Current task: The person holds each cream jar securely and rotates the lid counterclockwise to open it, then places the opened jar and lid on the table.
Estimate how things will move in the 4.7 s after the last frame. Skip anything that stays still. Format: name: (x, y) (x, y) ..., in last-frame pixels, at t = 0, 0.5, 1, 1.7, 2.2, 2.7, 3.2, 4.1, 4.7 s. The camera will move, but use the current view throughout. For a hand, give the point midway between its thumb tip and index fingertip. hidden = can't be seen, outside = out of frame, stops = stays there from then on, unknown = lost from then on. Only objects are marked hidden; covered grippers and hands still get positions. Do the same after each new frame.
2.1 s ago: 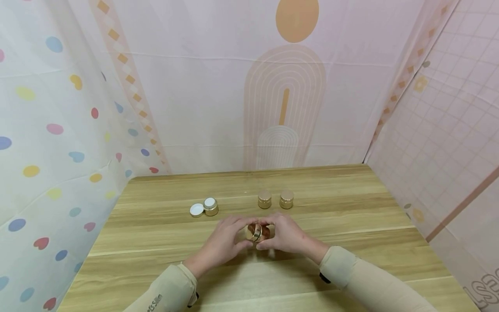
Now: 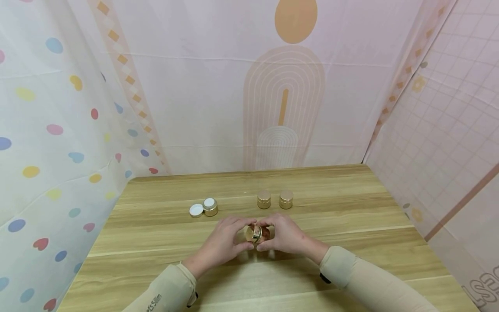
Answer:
gold jar lid with white lining: (253, 233) (253, 234) (253, 233) (253, 233) (253, 234) (252, 236) (250, 235) (246, 232) (241, 228)
left hand: (243, 232) (243, 232) (243, 232) (244, 232) (244, 232) (243, 233) (243, 233) (238, 231) (234, 226)
right hand: (244, 237) (244, 236) (244, 237) (243, 237) (244, 238) (244, 237) (245, 236) (248, 231) (252, 231)

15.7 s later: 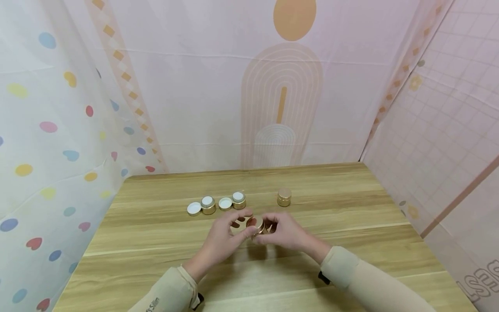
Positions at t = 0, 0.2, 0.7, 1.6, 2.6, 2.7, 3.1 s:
left hand: (244, 219) (245, 221) (247, 223) (248, 228) (246, 225) (246, 225) (243, 221)

